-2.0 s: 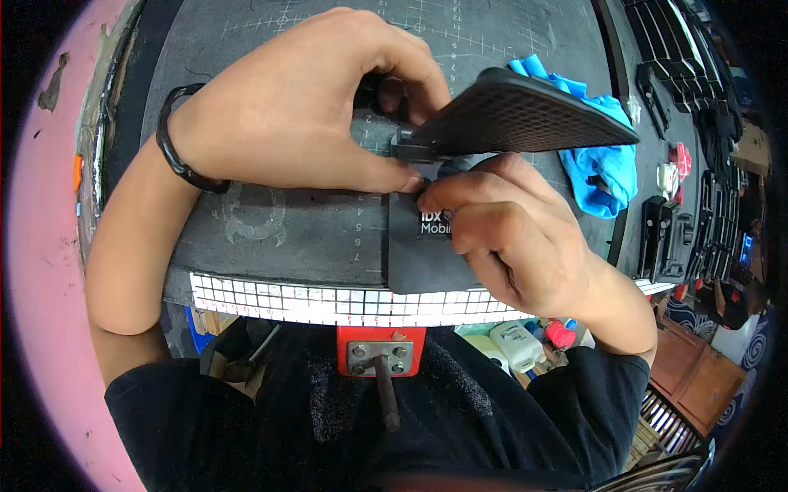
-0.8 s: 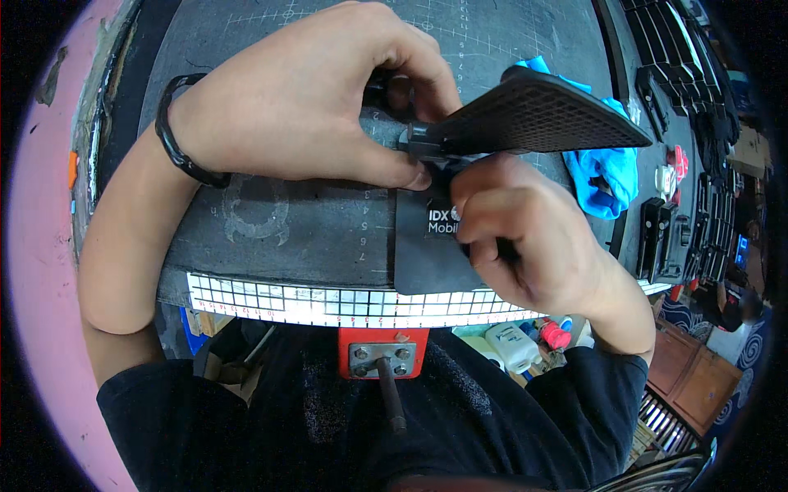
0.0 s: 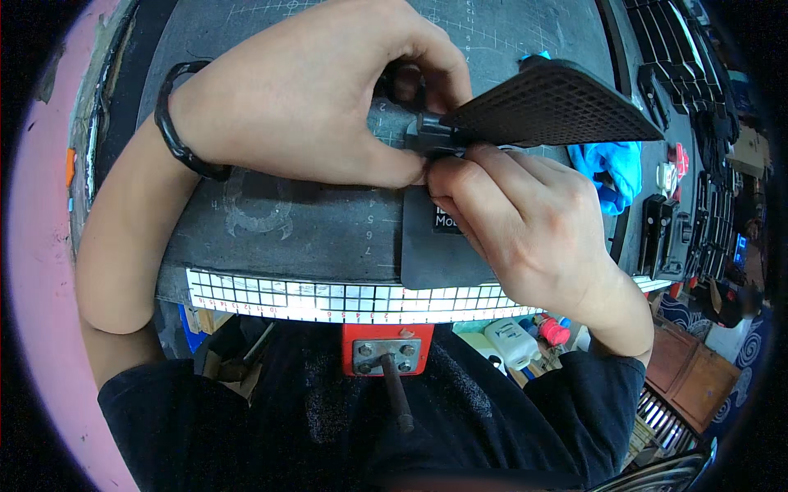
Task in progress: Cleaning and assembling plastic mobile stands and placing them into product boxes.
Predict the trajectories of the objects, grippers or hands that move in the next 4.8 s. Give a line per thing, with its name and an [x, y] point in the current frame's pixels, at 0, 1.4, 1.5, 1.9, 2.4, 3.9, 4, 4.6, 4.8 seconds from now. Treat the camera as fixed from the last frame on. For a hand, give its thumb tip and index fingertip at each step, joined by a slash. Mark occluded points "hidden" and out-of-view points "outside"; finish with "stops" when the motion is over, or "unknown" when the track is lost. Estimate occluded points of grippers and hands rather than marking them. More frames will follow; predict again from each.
black plastic phone stand: [492, 133] [491, 133] [491, 134] [487, 134] [490, 136] [470, 133] [471, 132] [487, 145] [488, 145]
left hand: [392, 146]/[455, 58] [368, 155]/[431, 40] [384, 160]/[444, 32] [412, 200]/[453, 128] [426, 206]/[464, 125] [413, 205]/[463, 123] [421, 214]/[470, 128] [376, 195]/[441, 102] [380, 193]/[424, 100]
right hand: [451, 209]/[446, 182] [454, 208]/[449, 189] [464, 207]/[462, 188] [457, 209]/[458, 190] [460, 213]/[461, 193] stops

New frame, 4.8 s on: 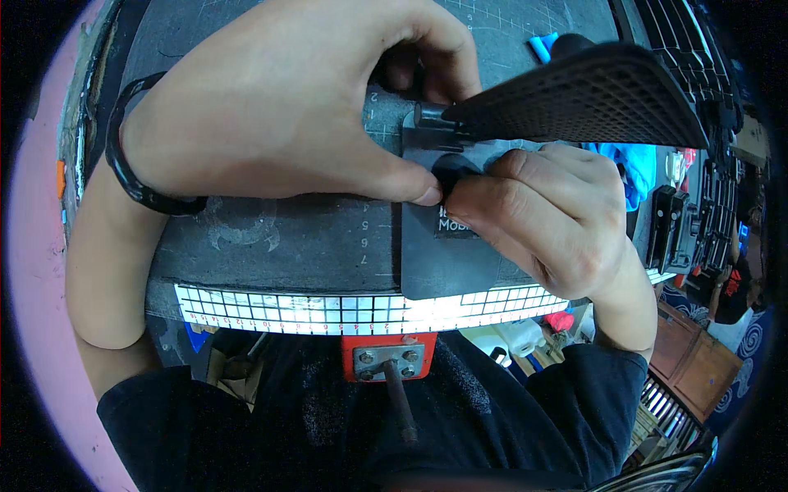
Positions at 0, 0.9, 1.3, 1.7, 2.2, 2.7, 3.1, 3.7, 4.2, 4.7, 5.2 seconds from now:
black plastic phone stand: [495, 135] [469, 141] [466, 139] [471, 139] [484, 139] [484, 144] [489, 147] [481, 137] [484, 144] [485, 142] [472, 137]
blue cleaning cloth: [634, 164] [634, 164] [634, 164] [634, 164] [634, 164] [634, 164] [576, 44] [473, 188] [465, 201] [459, 186] [453, 185]
left hand: [375, 191]/[421, 86] [420, 200]/[447, 100] [419, 215]/[452, 110] [426, 205]/[450, 113] [436, 200]/[454, 116] [366, 179]/[410, 33] [376, 198]/[455, 63] [377, 181]/[461, 55] [346, 187]/[359, 109] [344, 182]/[360, 182] [399, 151]/[445, 55]
right hand: [462, 220]/[463, 195] [480, 234]/[469, 202] [484, 238]/[471, 205] [485, 240]/[471, 207] [475, 211]/[467, 186] [507, 258]/[496, 228] [584, 111]/[587, 49] [513, 228]/[500, 205] [494, 249]/[477, 210] [482, 247]/[469, 204] [484, 233]/[464, 204]

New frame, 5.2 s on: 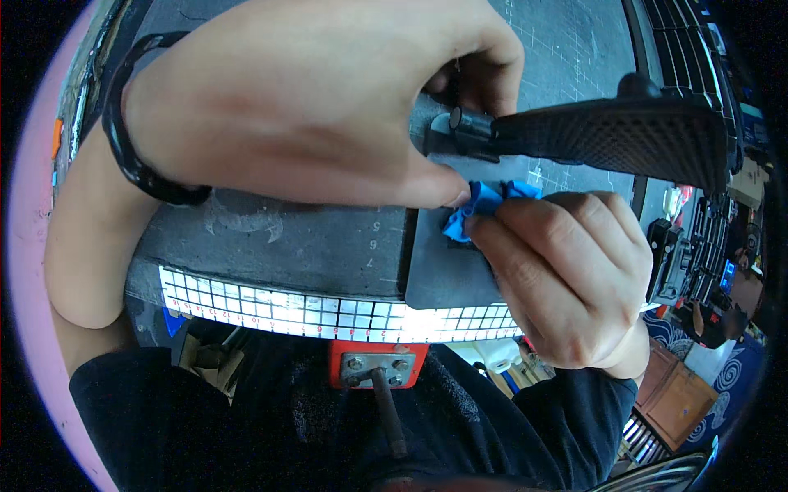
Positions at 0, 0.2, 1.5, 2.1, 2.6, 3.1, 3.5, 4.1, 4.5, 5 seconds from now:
black plastic phone stand: [515, 160] [518, 164] [509, 161] [521, 166] [515, 167] [517, 170] stops
blue cleaning cloth: [481, 203] [484, 200] [483, 243] [468, 228] [466, 232] [464, 242] [473, 252] [457, 257] [461, 255] [472, 260]
left hand: [436, 161]/[501, 73] [470, 200]/[489, 126] [439, 203]/[503, 110] [485, 223]/[511, 144] [466, 205]/[493, 133] [474, 212]/[494, 134] [493, 210]/[500, 128] [483, 213]/[491, 129] [483, 218]/[499, 134] [493, 218]/[496, 132]
right hand: [503, 254]/[491, 224] [501, 249]/[491, 219] [485, 268]/[490, 236] [502, 254]/[492, 221] [505, 252]/[495, 224] [501, 262]/[493, 240] [502, 275]/[495, 244] [492, 283]/[484, 252] [497, 274]/[488, 245] [504, 271]/[498, 250]

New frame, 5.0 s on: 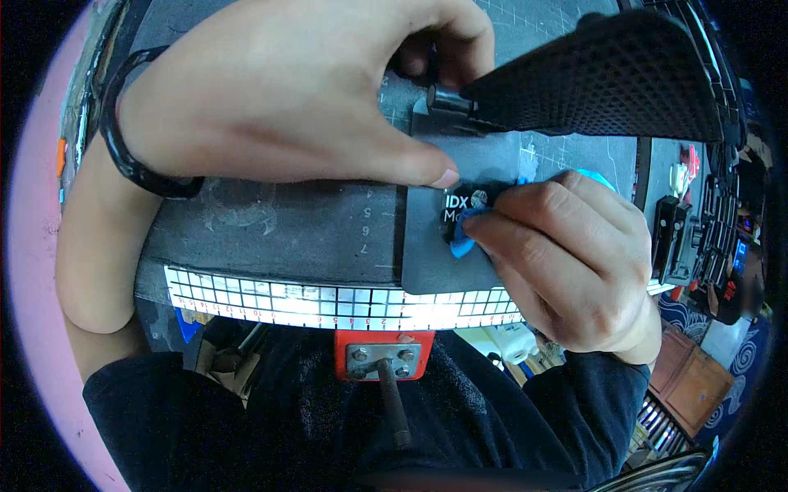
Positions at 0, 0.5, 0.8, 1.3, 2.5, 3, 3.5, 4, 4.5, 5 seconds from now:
blue cleaning cloth: [462, 235] [472, 226] [472, 237] [484, 229] [475, 212] [470, 203] [586, 230] [643, 181] stops
left hand: [473, 185]/[468, 98] [450, 172]/[468, 95] [449, 181]/[477, 98] [423, 186]/[461, 109] [389, 175]/[428, 54] [392, 177]/[418, 57] [413, 173]/[483, 49] [396, 169]/[465, 47] [403, 175]/[367, 110] [395, 168]/[349, 115]
right hand: [499, 247]/[488, 223] [511, 242]/[497, 218] [516, 243]/[497, 218] [517, 232]/[504, 213] [519, 222]/[506, 204] [516, 206]/[498, 189] [573, 233]/[580, 218] [520, 226]/[517, 203] [506, 232]/[509, 210] [499, 226]/[507, 201]

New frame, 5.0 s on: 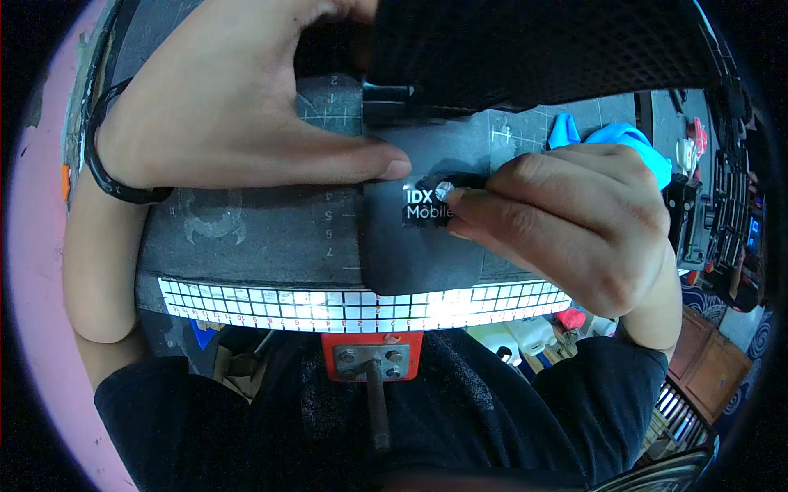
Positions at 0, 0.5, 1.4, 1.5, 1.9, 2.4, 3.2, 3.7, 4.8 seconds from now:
left hand: [358, 172]/[307, 124] [329, 181]/[292, 139] [295, 180]/[268, 122] [330, 175]/[312, 91] [331, 197]/[396, 20] [320, 195]/[380, 14] [386, 226]/[471, 48] [366, 210]/[469, 24] [366, 209]/[461, 40]
right hand: [472, 223]/[475, 196] [470, 220]/[468, 187] [471, 242]/[473, 215] [469, 245]/[468, 215] [458, 230]/[464, 205] [470, 204]/[471, 183] [460, 214]/[464, 193] [453, 208]/[461, 187] [454, 184]/[453, 170]

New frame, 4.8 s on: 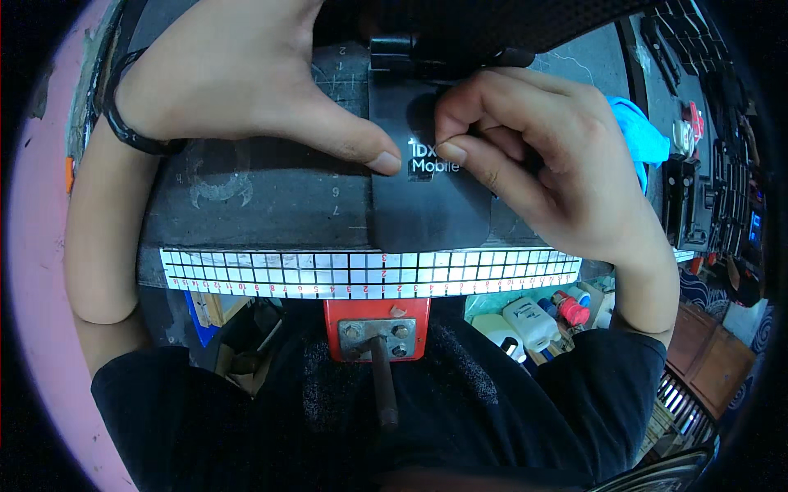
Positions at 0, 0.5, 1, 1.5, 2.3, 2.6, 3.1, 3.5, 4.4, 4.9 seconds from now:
clear sticker transfer film: [430, 156] [427, 154] [428, 153] [426, 155] [414, 165] [413, 165] [410, 165] [411, 162] [420, 154] [425, 149]
left hand: [369, 166]/[454, 11] [373, 174]/[458, 0] [378, 174]/[455, 10] [373, 170]/[463, 13] [327, 178]/[388, 12] [328, 178]/[385, 7] [324, 181]/[386, 2] [322, 188]/[379, 6] [325, 176]/outside [330, 175]/outside
right hand: [453, 145]/[452, 129] [446, 141]/[447, 124] [448, 136]/[453, 121] [446, 133]/[451, 120] [441, 174]/[444, 158] [437, 169]/[444, 154] [432, 167]/[443, 152] [434, 162]/[445, 150] [442, 152]/[450, 138] [448, 147]/[457, 134]

